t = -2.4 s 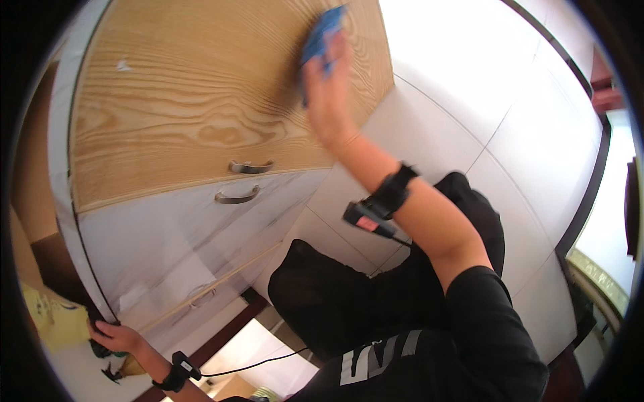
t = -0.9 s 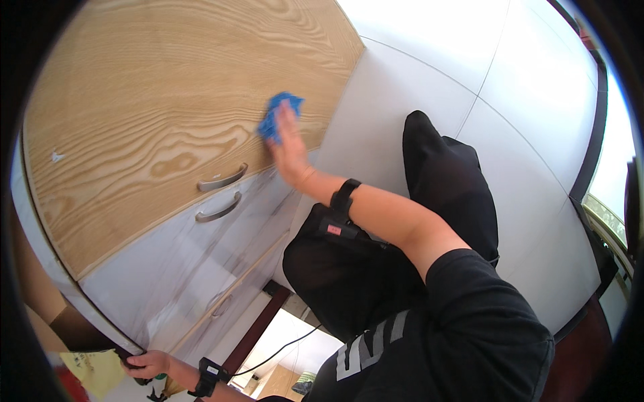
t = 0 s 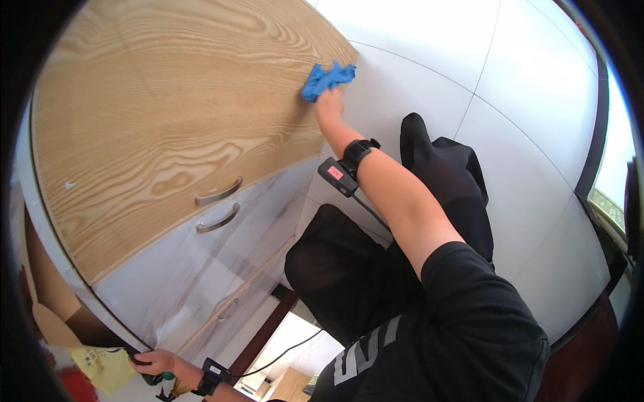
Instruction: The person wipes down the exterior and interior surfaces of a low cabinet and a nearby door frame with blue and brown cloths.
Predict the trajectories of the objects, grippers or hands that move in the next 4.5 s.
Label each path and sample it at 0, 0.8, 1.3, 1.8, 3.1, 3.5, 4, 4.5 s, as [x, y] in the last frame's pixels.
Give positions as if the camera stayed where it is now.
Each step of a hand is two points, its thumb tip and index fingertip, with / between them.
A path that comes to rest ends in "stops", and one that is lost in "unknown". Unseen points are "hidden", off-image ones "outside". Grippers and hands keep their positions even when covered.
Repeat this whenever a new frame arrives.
blue cloth: [325, 79] [322, 81] [323, 72] [328, 12] [291, 66] [117, 132] [123, 113] [128, 113]
right hand: [321, 88]/[323, 88] [319, 80]/[324, 76] [314, 81]/[326, 70] [324, 22]/[331, 16] [279, 53]/[281, 47] [112, 135]/[92, 120] [121, 148]/[85, 157] [131, 148]/[87, 162]

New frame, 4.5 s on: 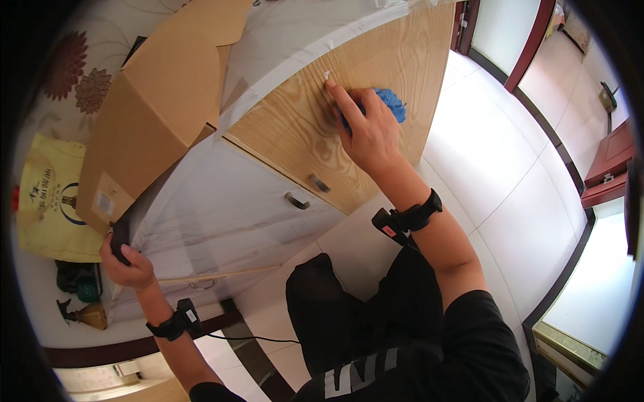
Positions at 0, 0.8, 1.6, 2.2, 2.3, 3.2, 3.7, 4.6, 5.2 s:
blue cloth: [384, 106] [356, 117] [337, 132] [331, 130] [332, 130] [323, 147] [310, 157] [280, 151] [298, 159]
right hand: [341, 112]/[328, 84] [337, 117]/[330, 86] [335, 124]/[333, 85] [329, 125]/[334, 82] [329, 125]/[335, 81] [316, 139]/[319, 96] [296, 149]/[296, 107] [265, 117]/[266, 116] [278, 143]/[289, 108]

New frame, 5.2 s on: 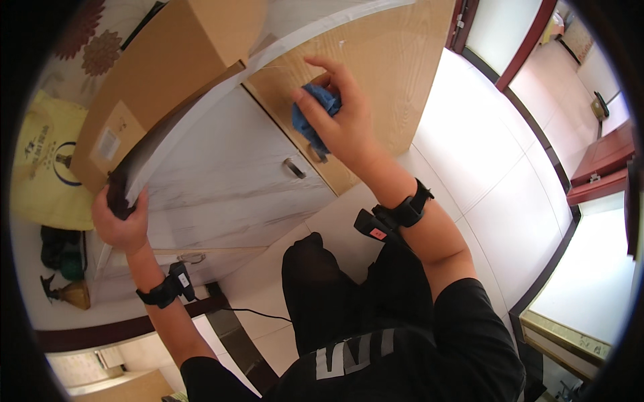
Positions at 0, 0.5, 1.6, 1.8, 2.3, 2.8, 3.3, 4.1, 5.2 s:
blue cloth: [313, 114] [289, 107] [472, 139] [461, 140] [439, 164] [391, 133] [318, 134] [323, 160] [303, 170]
right hand: [297, 96]/[309, 68] [277, 86]/[279, 81] [475, 121]/[475, 113] [478, 118]/[469, 110] [449, 134]/[438, 134] [402, 126]/[397, 116] [322, 153]/[320, 138] [328, 169]/[327, 157] [303, 175]/[305, 165]

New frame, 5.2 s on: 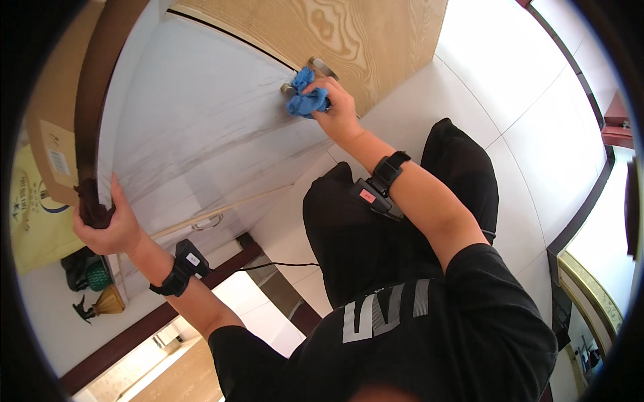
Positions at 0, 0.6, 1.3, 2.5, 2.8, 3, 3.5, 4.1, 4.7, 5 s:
blue cloth: [307, 96] [320, 100] [298, 103] [305, 93] [310, 103] [300, 101] [324, 100] [334, 71] [350, 74] [308, 99]
right hand: [309, 103]/[307, 90] [317, 108]/[317, 92] [292, 102]/[303, 84] [309, 94]/[311, 87] [312, 111]/[311, 98] [301, 108]/[304, 97] [322, 104]/[324, 89] [323, 82]/[332, 67] [335, 83]/[344, 71] [315, 106]/[307, 92]

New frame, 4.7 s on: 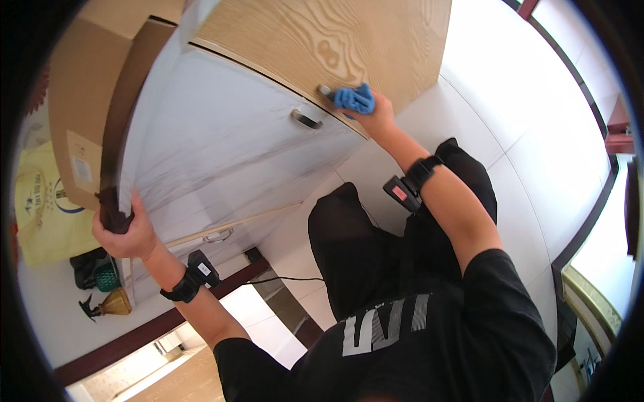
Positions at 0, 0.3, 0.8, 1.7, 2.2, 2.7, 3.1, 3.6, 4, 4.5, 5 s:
blue cloth: [354, 99] [315, 124] [314, 118] [365, 108] [351, 79] [358, 75] [357, 76] [355, 79] [359, 78] [361, 80] [372, 89]
dark brown cloth: [114, 212] [116, 213] [117, 214] [112, 208] [163, 281] [215, 240] [221, 240] [220, 238] [242, 243] [221, 238] [227, 237]
left hand: [132, 185]/[100, 211] [132, 190]/[99, 213] [133, 189]/[99, 211] [133, 182]/[99, 203] [168, 275]/[156, 283] [219, 234]/[212, 243] [221, 239]/[216, 245] [229, 233]/[218, 242] [239, 245]/[237, 247] [223, 233]/[217, 240] [229, 236]/[220, 245]
right hand: [341, 109]/[349, 96] [321, 131]/[314, 118] [311, 128]/[311, 116] [357, 107]/[356, 103] [335, 87]/[336, 80] [344, 79]/[346, 75] [340, 79]/[344, 77] [338, 82]/[344, 82] [341, 81]/[348, 83] [347, 84]/[351, 80] [353, 97]/[356, 82]

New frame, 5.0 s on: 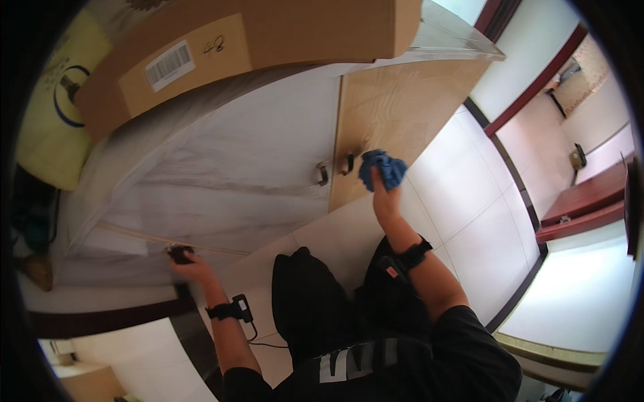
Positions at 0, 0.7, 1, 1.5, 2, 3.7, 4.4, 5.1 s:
blue cloth: [381, 170] [285, 177] [263, 158] [309, 179] [383, 178] [325, 204] [367, 187] [376, 165]
dark brown cloth: [181, 254] [186, 254] [186, 253] [185, 253] [194, 247] [232, 127] [215, 129] [212, 130]
left hand: [184, 253]/[170, 259] [190, 249]/[179, 251] [193, 248]/[177, 253] [191, 250]/[175, 255] [193, 246]/[176, 241] [243, 124]/[217, 112] [225, 122]/[203, 116] [224, 123]/[198, 116]
right hand: [365, 171]/[371, 160] [293, 196]/[274, 175] [254, 194]/[232, 172] [321, 201]/[304, 185] [386, 194]/[382, 177] [335, 194]/[326, 195] [372, 184]/[371, 182] [380, 163]/[379, 164]

